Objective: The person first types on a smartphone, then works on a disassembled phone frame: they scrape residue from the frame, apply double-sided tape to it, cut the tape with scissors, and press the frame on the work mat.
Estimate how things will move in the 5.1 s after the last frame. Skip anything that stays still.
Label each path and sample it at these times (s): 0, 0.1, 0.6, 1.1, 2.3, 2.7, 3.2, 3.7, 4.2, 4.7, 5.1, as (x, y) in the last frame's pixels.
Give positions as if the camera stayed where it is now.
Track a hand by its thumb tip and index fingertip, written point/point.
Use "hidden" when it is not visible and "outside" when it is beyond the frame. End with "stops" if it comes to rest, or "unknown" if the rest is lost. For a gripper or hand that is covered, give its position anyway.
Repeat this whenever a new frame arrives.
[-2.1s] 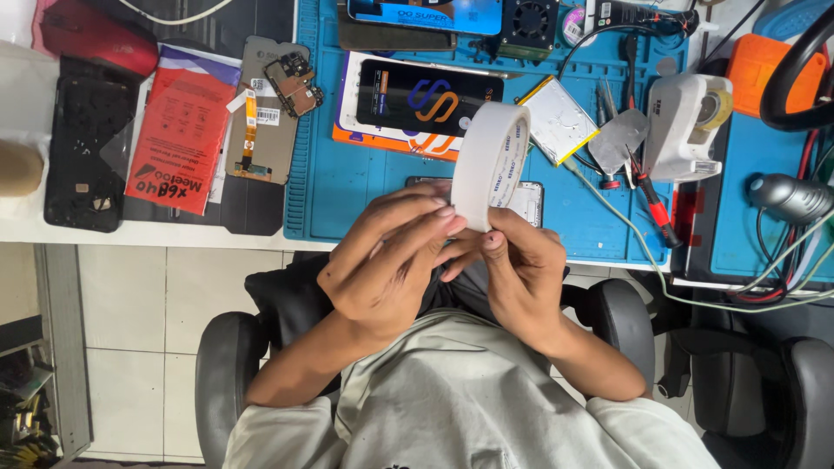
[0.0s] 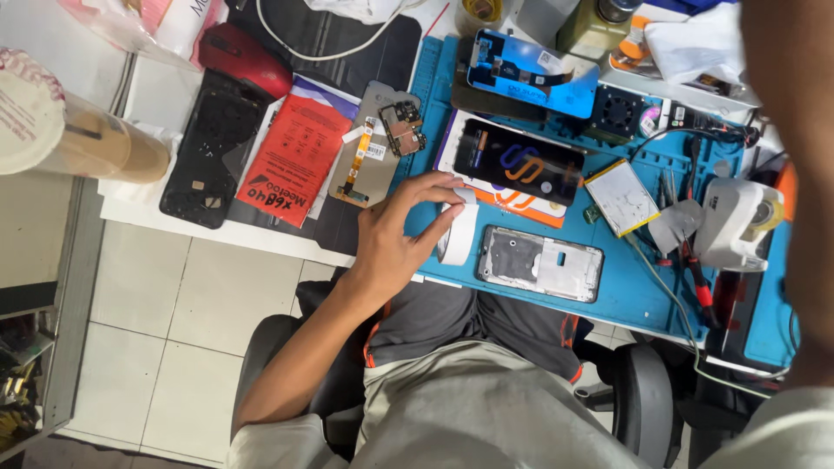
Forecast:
black-handled scissors: hidden (737, 35) (578, 207) (494, 214) (532, 247) (534, 251) (534, 249) (534, 257) (528, 258) stops

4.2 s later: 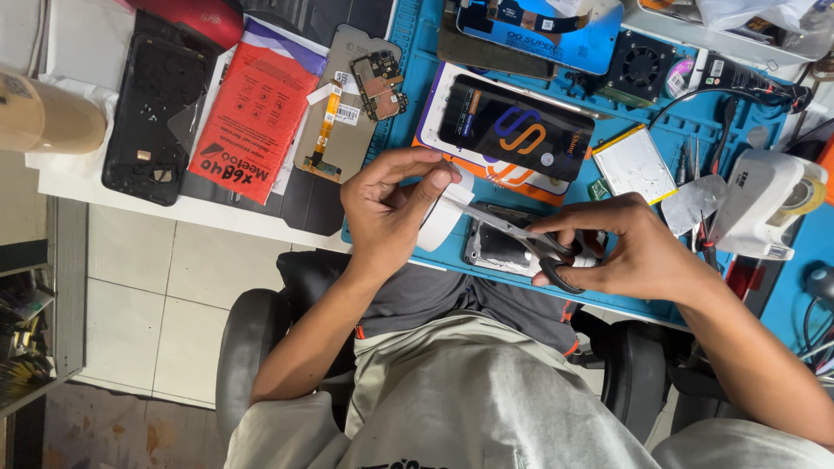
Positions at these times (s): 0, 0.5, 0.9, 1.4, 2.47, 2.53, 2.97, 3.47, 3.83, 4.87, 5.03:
white double-sided tape roll: (440, 218) (442, 219) (442, 219) (443, 220) (443, 217) (443, 217) (456, 203) (429, 224) (399, 231) (514, 246) (649, 272)
black-handled scissors: (525, 237) (525, 237) (524, 236) (526, 237) (522, 218) (521, 217) (531, 203) hidden hidden hidden hidden
small white tape strip: hidden hidden hidden hidden hidden hidden (429, 169) (394, 178) (351, 184) (428, 187) (586, 213)
left hand: (444, 176)/(438, 156) (445, 177)/(437, 159) (445, 176)/(437, 159) (445, 178)/(438, 160) (445, 182)/(429, 150) (441, 177)/(422, 151) (422, 179)/(401, 169) (432, 215)/(378, 182) (416, 217)/(335, 181) (476, 221)/(388, 213) (561, 264)/(509, 216)
right hand: (558, 274)/(537, 232) (555, 276)/(536, 232) (558, 274)/(535, 232) (555, 272)/(537, 229) (555, 238)/(546, 207) (553, 242)/(545, 208) (547, 256)/(549, 208) (677, 15)/outside outside (530, 281)/(524, 236) (715, 329)/(709, 297)

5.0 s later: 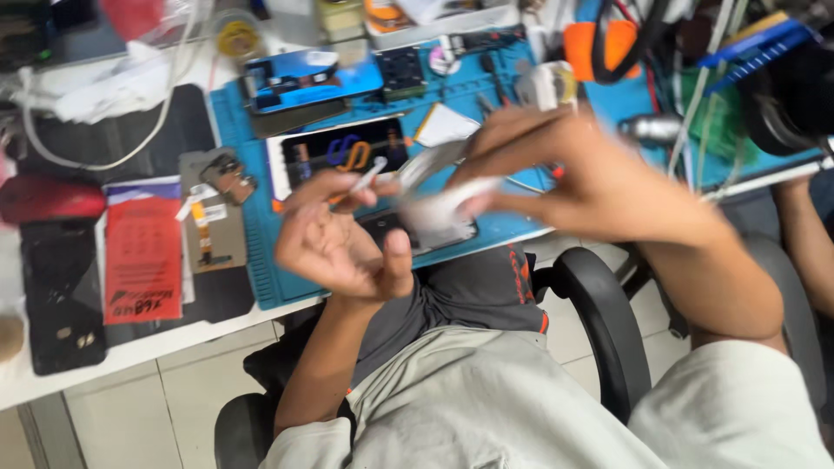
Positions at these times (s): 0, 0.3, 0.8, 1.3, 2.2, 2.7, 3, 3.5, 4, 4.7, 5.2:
small white tape strip: (369, 175) (434, 186) (406, 212) (414, 225) (421, 236) stops
left hand: (391, 221)/(306, 204) (421, 194)/(383, 164) (395, 214)/(362, 195) (401, 228)/(369, 210) (385, 247)/(388, 231) (410, 252)/(401, 237) (417, 247)/(411, 235) (318, 250)/(307, 261) (321, 255)/(314, 273) (414, 262)/(412, 248) (418, 263)/(416, 247)

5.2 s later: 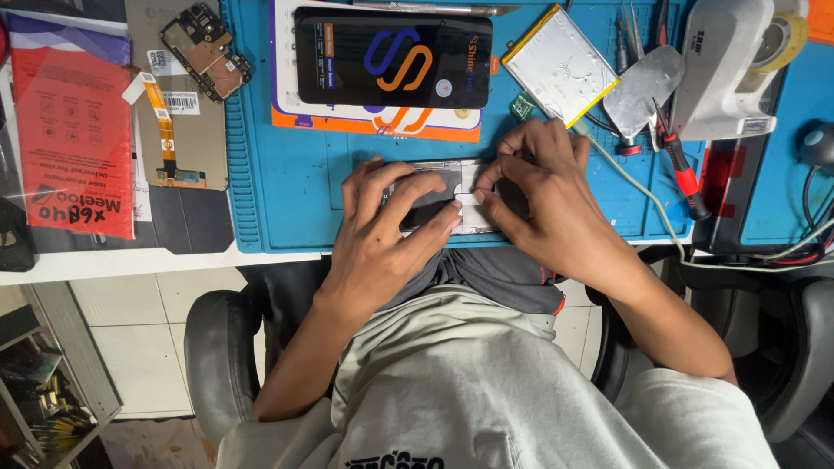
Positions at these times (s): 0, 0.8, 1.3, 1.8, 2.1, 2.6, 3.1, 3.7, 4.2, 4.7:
left hand: (450, 228)/(454, 212) (448, 226)/(451, 212) (454, 225)/(453, 210) (456, 219)/(456, 196) (452, 222)/(446, 196) (452, 234)/(448, 210) (449, 230)/(444, 202) (452, 234)/(447, 200) (442, 241)/(431, 159) (415, 278)/(355, 132)
right hand: (483, 206)/(483, 190) (478, 211)/(484, 193) (517, 188)/(510, 176) (468, 239)/(475, 193) (467, 241)/(473, 201) (467, 236)/(470, 198) (461, 239)/(474, 204) (464, 240)/(478, 202) (488, 237)/(534, 161) (493, 241)/(579, 166)

